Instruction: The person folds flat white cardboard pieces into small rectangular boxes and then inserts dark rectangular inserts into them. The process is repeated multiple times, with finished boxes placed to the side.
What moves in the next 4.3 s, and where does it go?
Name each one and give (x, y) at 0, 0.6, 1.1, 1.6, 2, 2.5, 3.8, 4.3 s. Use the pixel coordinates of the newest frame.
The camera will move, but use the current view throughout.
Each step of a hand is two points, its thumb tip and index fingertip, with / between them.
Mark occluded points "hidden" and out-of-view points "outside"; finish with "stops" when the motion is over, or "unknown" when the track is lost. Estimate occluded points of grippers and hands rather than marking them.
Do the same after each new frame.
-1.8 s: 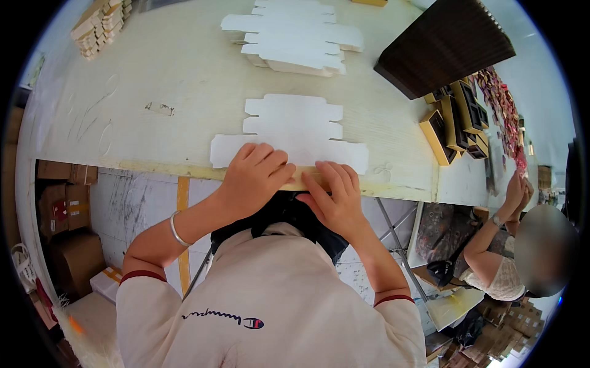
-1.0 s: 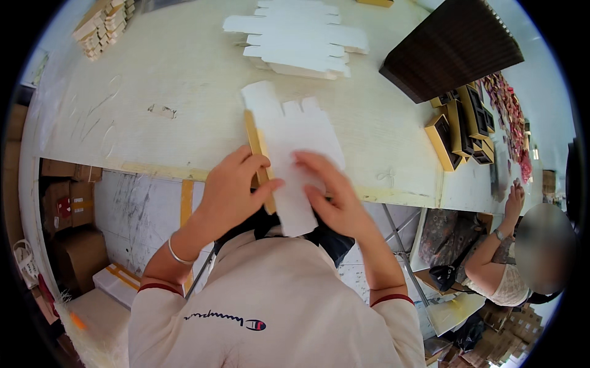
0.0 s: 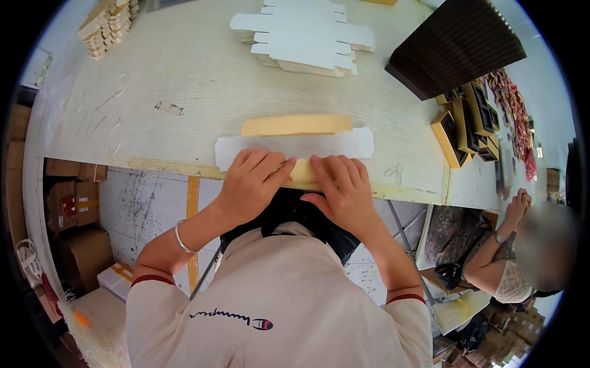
white and gold cardboard box: (296, 146) (296, 155) (301, 149) (307, 143) (310, 143) (315, 142) (303, 147) (303, 151)
left hand: (287, 180)/(291, 163) (282, 172)/(277, 162) (268, 154)/(292, 134) (279, 177)/(290, 168) (297, 182)/(291, 174) (301, 188)/(309, 173) (286, 180)/(288, 168) (288, 190)/(295, 171)
right hand: (311, 190)/(315, 162) (317, 169)/(313, 167) (313, 182)/(314, 179) (302, 182)/(309, 173) (307, 184)/(306, 171) (316, 188)/(320, 171) (308, 196)/(307, 175) (319, 182)/(320, 176)

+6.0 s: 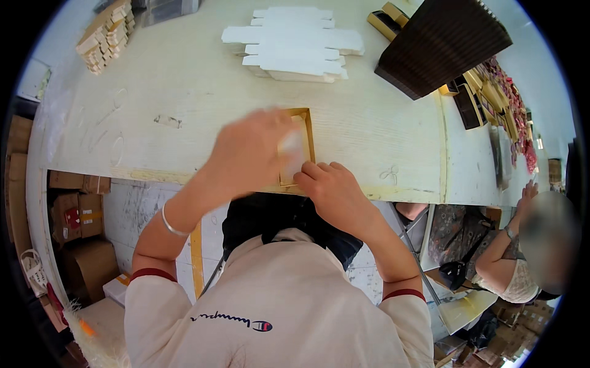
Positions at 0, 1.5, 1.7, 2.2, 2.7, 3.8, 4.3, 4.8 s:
white and gold cardboard box: (297, 147) (305, 149) (294, 153) (311, 167) (308, 160) (359, 164) (461, 134) (461, 134)
dark brown plastic insert: hidden (469, 55) (339, 172) (327, 166) (310, 155) (365, 158) (466, 132) (466, 132)
white and gold cardboard box: (292, 40) (292, 40) (292, 40) (292, 40) (292, 40) (292, 40) (291, 39) (299, 87)
left hand: (287, 149)/(287, 133) (281, 164)/(290, 119) (288, 175)/(295, 127) (289, 179)/(303, 130) (286, 179)/(305, 122) (272, 140)/(270, 102) (282, 75)/(281, 65) (289, 127)/(291, 120)
right hand: (311, 191)/(308, 188) (486, 92)/(470, 65) (356, 172)/(350, 171) (340, 162)/(331, 150) (343, 184)/(336, 165) (374, 195)/(381, 166) (435, 146)/(445, 131) (369, 174)/(383, 152)

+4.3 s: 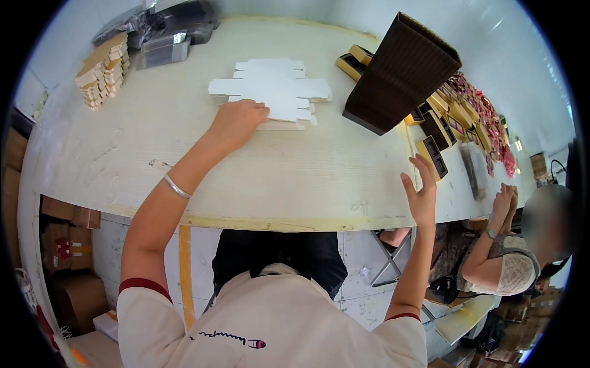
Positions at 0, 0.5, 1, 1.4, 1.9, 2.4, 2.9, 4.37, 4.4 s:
white and gold cardboard box: (270, 89) (276, 137) (270, 194) (273, 191) (265, 216) (265, 202) (263, 209) (267, 198) (267, 198)
left hand: (262, 124)/(262, 114) (269, 172)/(270, 166) (271, 233)/(270, 222) (267, 213)/(269, 203) (245, 205)/(244, 197) (259, 223)/(252, 209) (259, 233)/(254, 219) (263, 245)/(258, 228) (264, 243)/(259, 228)
right hand: (404, 174)/(412, 159) (341, 207)/(350, 187) (293, 235)/(293, 221) (293, 212)/(290, 203) (303, 240)/(291, 218) (288, 222)/(284, 209) (282, 232)/(277, 221) (271, 237)/(274, 232) (271, 236)/(273, 231)

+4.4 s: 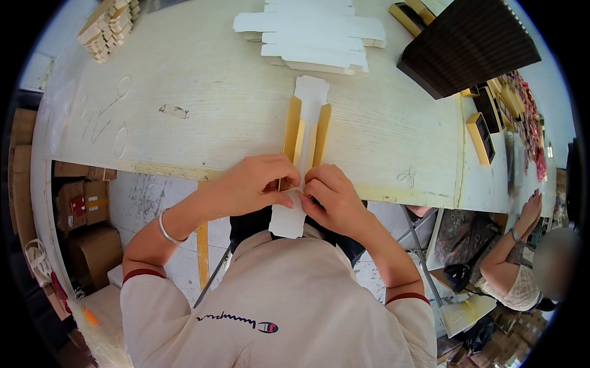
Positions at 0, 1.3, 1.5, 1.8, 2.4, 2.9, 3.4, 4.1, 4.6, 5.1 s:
white and gold cardboard box: (302, 155) (294, 136) (293, 137) (291, 141) (300, 141) (311, 150) (301, 160) (300, 152) (299, 147) (306, 145)
left hand: (293, 207)/(289, 189) (285, 175)/(294, 156) (285, 179)/(294, 159) (290, 182)/(294, 163) (285, 187)/(283, 181) (289, 200)/(288, 180) (256, 171)/(257, 164) (286, 193)/(286, 179) (303, 184)/(298, 180) (301, 177)/(301, 155)
right hand: (301, 198)/(305, 193) (303, 180)/(305, 151) (303, 179)/(304, 154) (302, 182)/(303, 169) (302, 192)/(304, 186) (303, 193)/(306, 180) (337, 185)/(337, 159) (318, 184)/(319, 176) (332, 199)/(314, 172) (309, 185)/(310, 171)

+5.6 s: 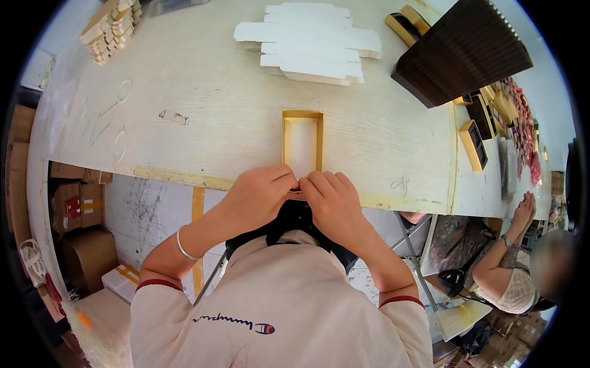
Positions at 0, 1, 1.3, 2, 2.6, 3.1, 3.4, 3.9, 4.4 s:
white and gold cardboard box: (302, 151) (300, 151) (302, 140) (314, 143) (310, 142) (316, 151) (304, 151) (329, 159) (331, 162)
dark brown plastic insert: hidden hidden hidden (496, 17) (496, 17) (431, 89) (358, 159) (347, 158) (337, 158)
left hand: (293, 196)/(292, 187) (269, 182)/(273, 170) (263, 174)/(269, 155) (274, 165)/(281, 125) (285, 160)/(281, 119) (292, 173)/(292, 117) (287, 171)/(293, 116) (304, 184)/(311, 124) (319, 174)/(324, 125)
right hand: (309, 196)/(305, 188) (288, 198)/(291, 190) (280, 186)/(279, 172) (341, 155)/(370, 124) (510, 44)/(516, 50) unknown

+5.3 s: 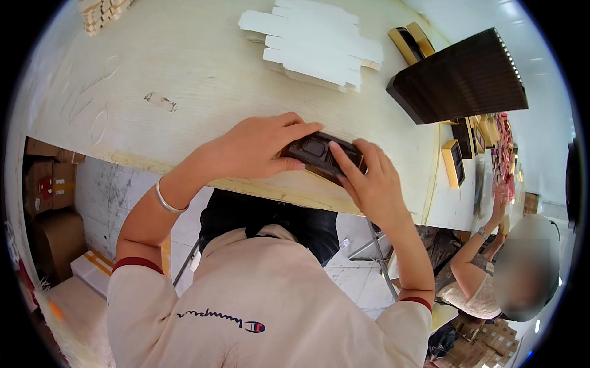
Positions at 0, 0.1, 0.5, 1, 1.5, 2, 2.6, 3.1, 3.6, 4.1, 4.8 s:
white and gold cardboard box: (321, 163) (320, 162) (311, 160) (308, 150) (298, 155) (295, 150) (297, 148) (293, 158) (304, 157) (300, 154) (430, 190)
dark brown plastic insert: (324, 156) (323, 156) (315, 155) (310, 146) (301, 150) (297, 145) (298, 144) (293, 153) (307, 154) (301, 151) (437, 180)
left hand: (293, 170)/(317, 128) (295, 168)/(321, 128) (289, 169)/(320, 124) (309, 178)/(331, 136) (273, 153)/(301, 113) (271, 119)/(281, 113) (272, 120)/(280, 109) (272, 172)/(285, 133) (310, 185)/(339, 149) (305, 179)/(323, 163) (333, 198)/(351, 159)
right hand: (341, 179)/(331, 146) (340, 178)/(331, 145) (341, 188)/(334, 164) (325, 190)/(326, 163) (310, 192)/(312, 164) (304, 184)/(308, 150) (304, 178)/(314, 141) (309, 181)/(319, 144) (324, 187)/(343, 146) (322, 184)/(339, 150) (448, 206)/(452, 204)

